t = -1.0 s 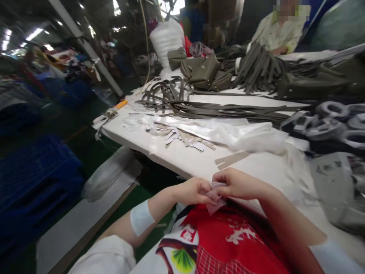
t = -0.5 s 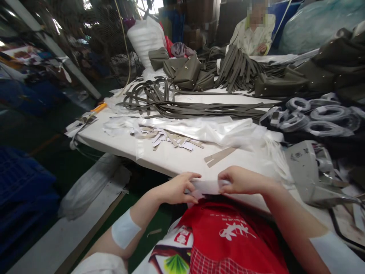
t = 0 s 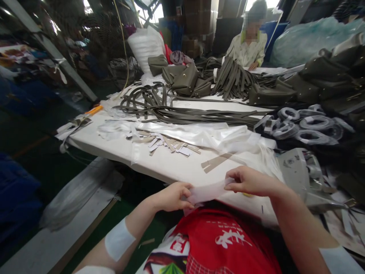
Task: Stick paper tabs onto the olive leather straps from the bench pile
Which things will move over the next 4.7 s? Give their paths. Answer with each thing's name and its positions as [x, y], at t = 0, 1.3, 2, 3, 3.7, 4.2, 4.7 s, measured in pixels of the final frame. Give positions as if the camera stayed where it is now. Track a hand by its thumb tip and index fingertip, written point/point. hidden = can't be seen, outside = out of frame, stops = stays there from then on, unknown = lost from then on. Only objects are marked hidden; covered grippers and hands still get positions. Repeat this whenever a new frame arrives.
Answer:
translucent white plastic sleeves: [208, 193] [218, 195] [213, 189] [212, 194] [219, 207] [204, 203] [209, 201]
left hand: [196, 212]/[196, 209] [222, 201]/[224, 203] [217, 191]/[219, 195] [217, 186]/[216, 191] [223, 224]/[222, 216] [207, 214]/[210, 210] [219, 229]/[221, 233]
right hand: [227, 190]/[233, 192] [222, 187]/[221, 191] [217, 182]/[216, 190] [225, 170]/[221, 170] [211, 187]/[216, 186] [209, 189]/[213, 189] [210, 188]/[203, 191]

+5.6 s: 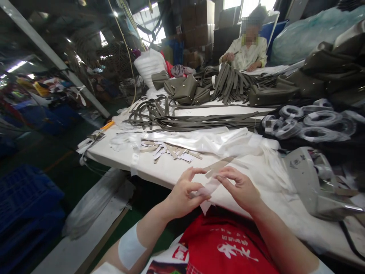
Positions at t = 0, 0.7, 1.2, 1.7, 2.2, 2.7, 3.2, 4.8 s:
translucent white plastic sleeves: [209, 190] [220, 196] [210, 182] [194, 173] [180, 180] [193, 205] [203, 205] hidden
left hand: [211, 199]/[212, 200] [229, 201]/[230, 200] [217, 175]/[217, 177] [192, 157]/[195, 159] [178, 164]/[183, 165] [199, 197]/[198, 204] [209, 210]/[210, 218] unknown
right hand: [218, 177]/[214, 179] [221, 181]/[227, 188] [223, 191]/[219, 198] [210, 191]/[212, 194] [203, 188]/[202, 187] [193, 192]/[195, 197] [203, 194]/[205, 198] [217, 126]/[218, 124]

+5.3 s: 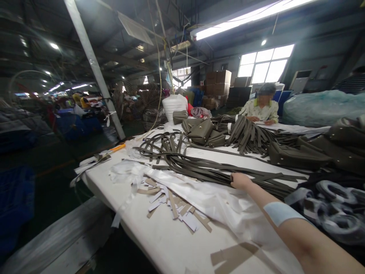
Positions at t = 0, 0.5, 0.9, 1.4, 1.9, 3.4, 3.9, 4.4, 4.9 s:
pair of olive leather straps: [227, 178] [230, 164] [262, 249] outside outside [260, 254] [265, 266] outside outside
right hand: [229, 182]/[231, 179] [232, 171]/[239, 175] outside outside outside outside outside outside outside

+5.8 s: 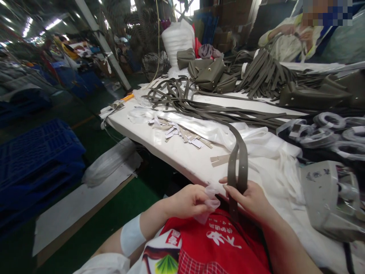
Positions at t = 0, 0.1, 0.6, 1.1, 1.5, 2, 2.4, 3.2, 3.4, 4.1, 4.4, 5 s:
translucent white plastic sleeves: [210, 202] [211, 201] [215, 208] [213, 202] [215, 203] [212, 199] [210, 196] [213, 203] [214, 200] [204, 175] [199, 182] [215, 170]
pair of olive leather straps: [238, 145] [236, 144] [230, 147] [260, 144] [249, 145] [233, 146] [229, 138] [239, 139] [237, 138] [226, 131] [225, 137] [243, 140]
left hand: [217, 209]/[212, 217] [218, 211]/[211, 219] [214, 215]/[218, 221] [220, 211]/[212, 220] [221, 213]/[217, 222] [221, 202]/[214, 213] [216, 196]/[216, 201] [222, 205]/[217, 210] [222, 199]/[219, 207] [206, 174]/[209, 183] [204, 181]/[203, 164] [216, 170]/[215, 183]
right hand: [226, 185]/[223, 186] [223, 188]/[217, 184] [215, 191]/[225, 202] [253, 169]/[242, 168] [240, 171]/[230, 173] [217, 184]/[212, 181] [216, 182]/[216, 188] [251, 165]/[229, 171] [233, 170]/[213, 170] [210, 169]/[208, 167] [215, 167]/[211, 167] [226, 166]/[212, 160]

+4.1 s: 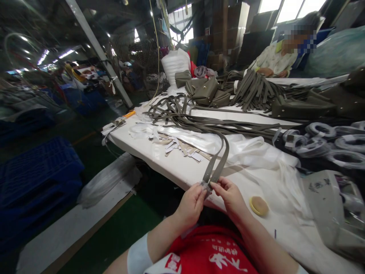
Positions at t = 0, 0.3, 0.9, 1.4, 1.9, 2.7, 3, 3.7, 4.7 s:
translucent white plastic sleeves: [205, 190] [200, 198] [215, 185] [221, 194] [222, 197] [225, 189] [223, 196] [227, 193] [220, 190]
pair of olive leather straps: [224, 145] [223, 151] [239, 154] [271, 153] [275, 161] [272, 162] [294, 155] [280, 159] [257, 167]
left hand: [207, 190]/[211, 199] [206, 197]/[204, 179] [216, 185]/[217, 199] [221, 190]/[219, 207] [223, 193]/[215, 208] [226, 185]/[221, 198] [222, 188]/[219, 204] [246, 170]/[241, 187] [222, 181]/[222, 196]
right hand: [210, 184]/[209, 182] [215, 182]/[211, 182] [226, 181]/[212, 175] [265, 165]/[251, 170] [291, 159]/[274, 170] [272, 162]/[260, 175] [287, 153]/[273, 152] [254, 160]/[232, 164] [258, 151]/[238, 158]

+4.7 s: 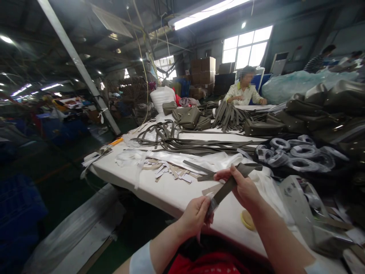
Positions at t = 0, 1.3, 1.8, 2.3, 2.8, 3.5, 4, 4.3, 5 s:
translucent white plastic sleeves: [210, 207] [197, 198] [174, 202] [102, 237] outside [155, 249] [167, 230] [185, 213] [215, 201]
pair of olive leather straps: [235, 179] [214, 136] [203, 142] [135, 169] [119, 172] [176, 189] [184, 179] [202, 172] [243, 159]
left hand: [211, 197]/[213, 213] [205, 144]/[211, 158] [185, 150]/[189, 161] [113, 173]/[108, 186] [61, 199]/[69, 177] [170, 187]/[177, 199] [182, 171]/[189, 184] [200, 160]/[204, 173] [242, 149]/[240, 165]
right hand: [232, 165]/[220, 173] [202, 126]/[202, 146] [212, 113]/[213, 130] [147, 153]/[144, 163] unknown

